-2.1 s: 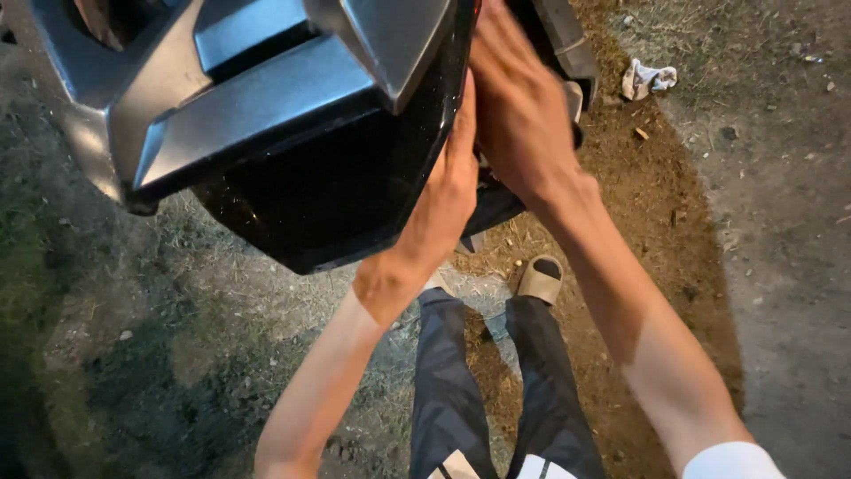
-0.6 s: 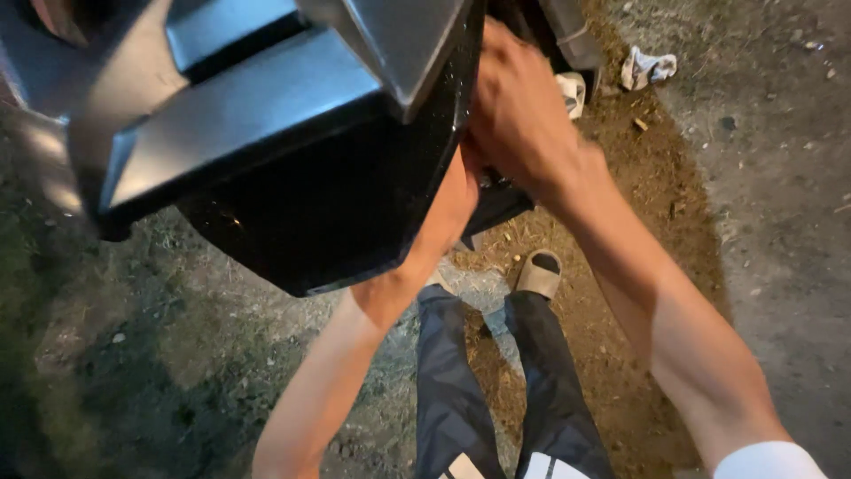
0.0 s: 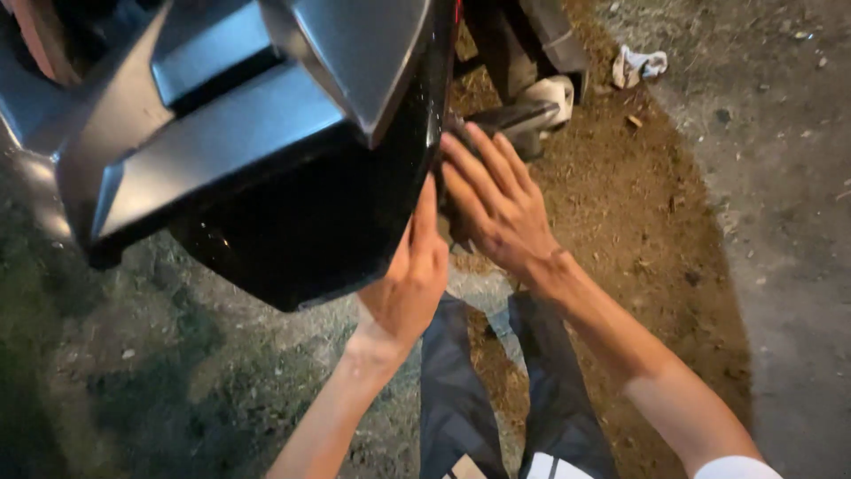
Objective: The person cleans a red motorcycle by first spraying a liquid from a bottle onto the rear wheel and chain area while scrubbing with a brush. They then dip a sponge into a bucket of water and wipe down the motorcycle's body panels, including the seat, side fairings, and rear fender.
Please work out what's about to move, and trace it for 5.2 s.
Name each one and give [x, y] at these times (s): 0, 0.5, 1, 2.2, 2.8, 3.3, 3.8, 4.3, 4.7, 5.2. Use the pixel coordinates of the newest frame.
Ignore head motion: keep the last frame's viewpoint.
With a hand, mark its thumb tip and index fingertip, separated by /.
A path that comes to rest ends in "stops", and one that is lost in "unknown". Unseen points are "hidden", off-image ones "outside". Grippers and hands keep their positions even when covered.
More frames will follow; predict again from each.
dark grey and yellow-green cleaning cloth: [456, 166] [569, 134] [541, 167] hidden [393, 228] [323, 210] [356, 207] [357, 219] [284, 224] [307, 214]
left hand: [422, 231]/[427, 184] [535, 136]/[520, 90] [485, 158]/[478, 121] [331, 272]/[288, 232] [378, 253]/[350, 222] [332, 245]/[286, 175] [322, 169]/[281, 127] [323, 264]/[315, 274] [305, 253]/[244, 220] [307, 241]/[270, 199]
right hand: [457, 199]/[441, 163] [560, 96]/[556, 103] [549, 115]/[535, 134] [414, 221]/[431, 209] [421, 255]/[414, 208] [331, 221]/[309, 171] [370, 193]/[376, 170] [393, 277]/[365, 262] [324, 235]/[293, 195] [362, 247]/[321, 196]

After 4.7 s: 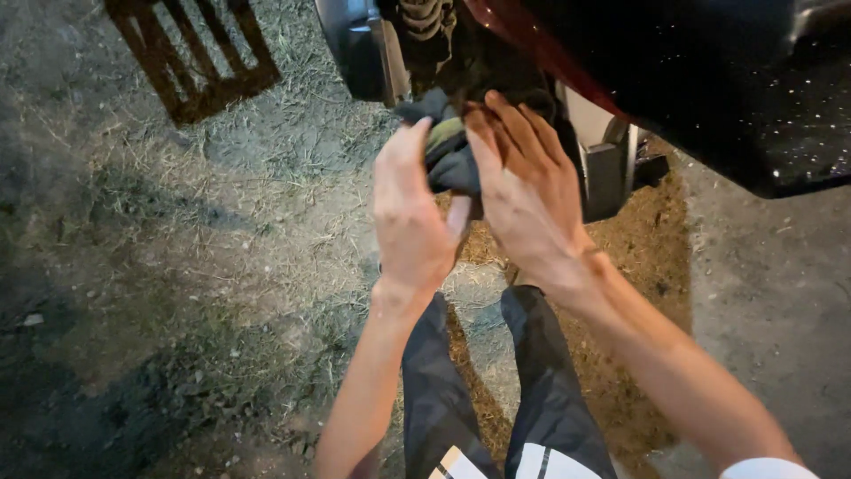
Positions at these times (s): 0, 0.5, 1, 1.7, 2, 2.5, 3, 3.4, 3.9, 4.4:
dark grey and yellow-green cleaning cloth: [452, 144] [475, 138] [464, 165] [480, 188] [479, 205] [547, 259] [671, 158] [655, 136] [679, 139] [630, 148]
left hand: [462, 184]/[422, 127] [452, 172]/[446, 109] [469, 212]/[458, 184] [436, 185]/[445, 139] [443, 192]/[449, 148] [539, 288]/[521, 265] [671, 215]/[645, 186] [693, 210]/[672, 156] [649, 234]/[645, 204] [617, 226]/[611, 189]
right hand: [489, 165]/[477, 109] [527, 186]/[515, 115] [515, 177]/[500, 135] [483, 216]/[484, 193] [480, 226]/[488, 185] [561, 296]/[584, 260] [700, 172]/[710, 129] [648, 150]/[669, 100] [697, 114]/[716, 89] [659, 114]/[657, 100]

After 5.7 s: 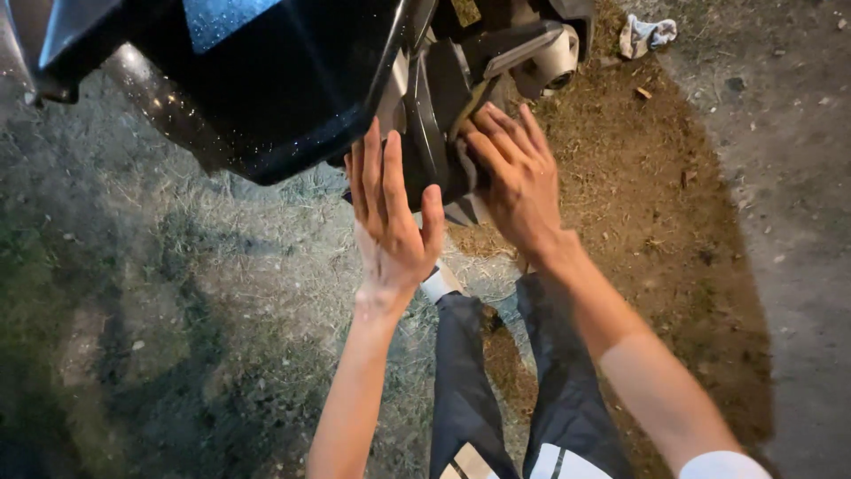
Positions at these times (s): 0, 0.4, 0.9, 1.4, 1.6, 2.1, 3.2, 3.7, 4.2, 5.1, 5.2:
dark grey and yellow-green cleaning cloth: [468, 126] [463, 150] [568, 214] [480, 202] [485, 208] [486, 199] [463, 199] [455, 205] [467, 198] [478, 211] [478, 202]
left hand: [430, 186]/[393, 141] [426, 190]/[389, 140] [429, 214]/[406, 175] [439, 237]/[454, 217] [440, 222]/[457, 205] [438, 223]/[457, 203] [405, 212]/[428, 191] [396, 216]/[417, 196] [403, 213]/[421, 195] stops
right hand: [474, 164]/[476, 118] [487, 144]/[489, 100] [561, 230]/[597, 210] [435, 222]/[454, 200] [448, 225]/[472, 209] [445, 224]/[468, 206] [401, 221]/[412, 207] [419, 228]/[409, 215] [421, 213]/[422, 200] [477, 207]/[482, 188] [467, 204]/[483, 185]

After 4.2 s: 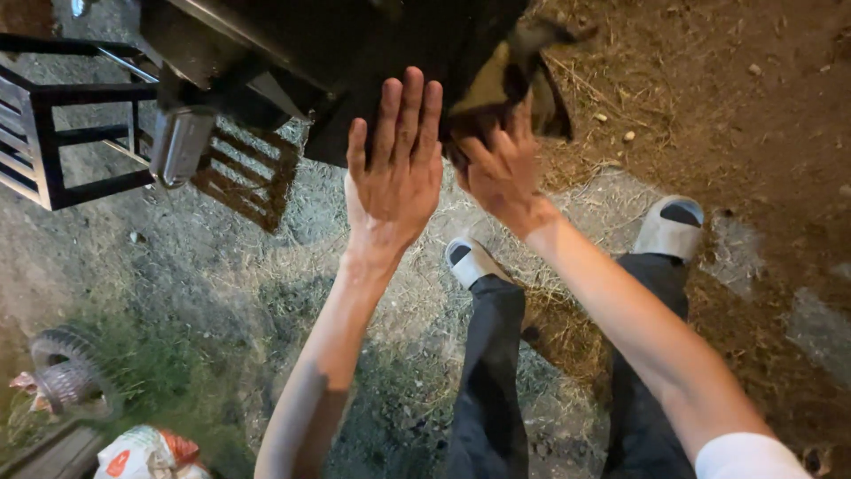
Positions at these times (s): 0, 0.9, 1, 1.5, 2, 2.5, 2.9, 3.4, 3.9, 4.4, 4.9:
dark grey and yellow-green cleaning cloth: [512, 87] [536, 92] [528, 69] [531, 92] [512, 57] [520, 81] [512, 92] [562, 197] [565, 76] hidden hidden
left hand: [422, 145]/[426, 95] [431, 143]/[430, 93] [429, 141]/[430, 92] [425, 142]/[429, 93] [423, 145]/[429, 95] [426, 145]/[430, 93] [423, 146]/[433, 90] [485, 189]/[482, 132] [463, 114]/[466, 88] outside outside
right hand: [459, 143]/[451, 124] [531, 81]/[527, 55] [511, 80]/[524, 41] [518, 125]/[524, 79] [509, 73]/[505, 33] [480, 121]/[471, 92] [468, 109]/[485, 54] [576, 189]/[572, 147] [570, 182]/outside outside outside

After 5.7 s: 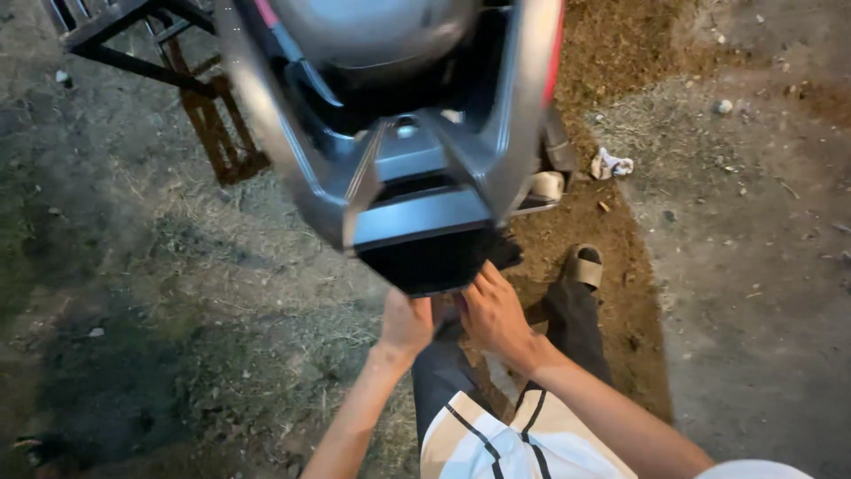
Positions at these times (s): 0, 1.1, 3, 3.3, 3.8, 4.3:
dark grey and yellow-green cleaning cloth: hidden hidden [349, 123] [318, 82] [306, 72] [293, 61]
left hand: [431, 295]/[431, 275] [378, 253]/[396, 236] outside outside [185, 1]/outside [175, 35]/[199, 14]
right hand: [460, 298]/[453, 275] [406, 269]/[411, 250] [350, 112]/[363, 118] [317, 95]/[335, 88] [316, 119]/[334, 129] [304, 82]/[323, 83]

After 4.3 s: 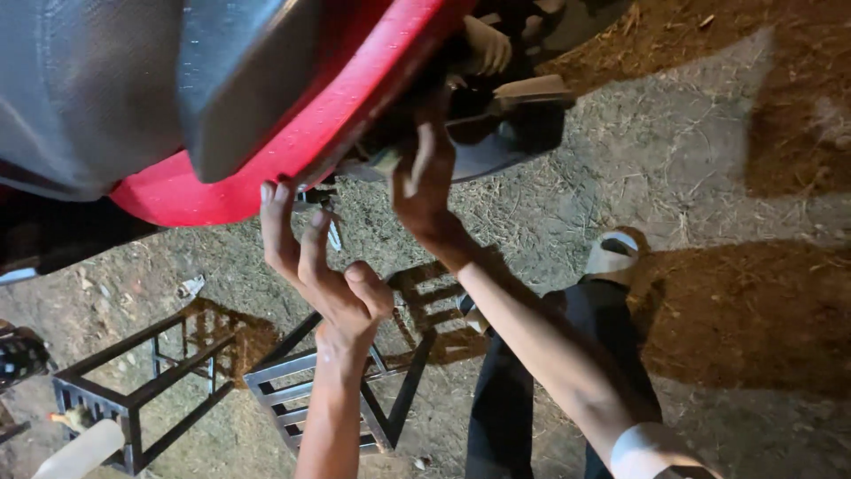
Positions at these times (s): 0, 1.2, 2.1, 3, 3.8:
dark grey and yellow-green cleaning cloth: [392, 144] [339, 195] [449, 162] [517, 136] [625, 159]
left hand: [352, 262]/[317, 211] [279, 357]/[239, 315] [273, 344]/[251, 305] [393, 253]/[372, 222] [541, 198]/[505, 153]
right hand: [421, 130]/[422, 95] [379, 176]/[378, 136] [394, 173]/[378, 152] [497, 153]/[500, 106] [646, 153]/[662, 120]

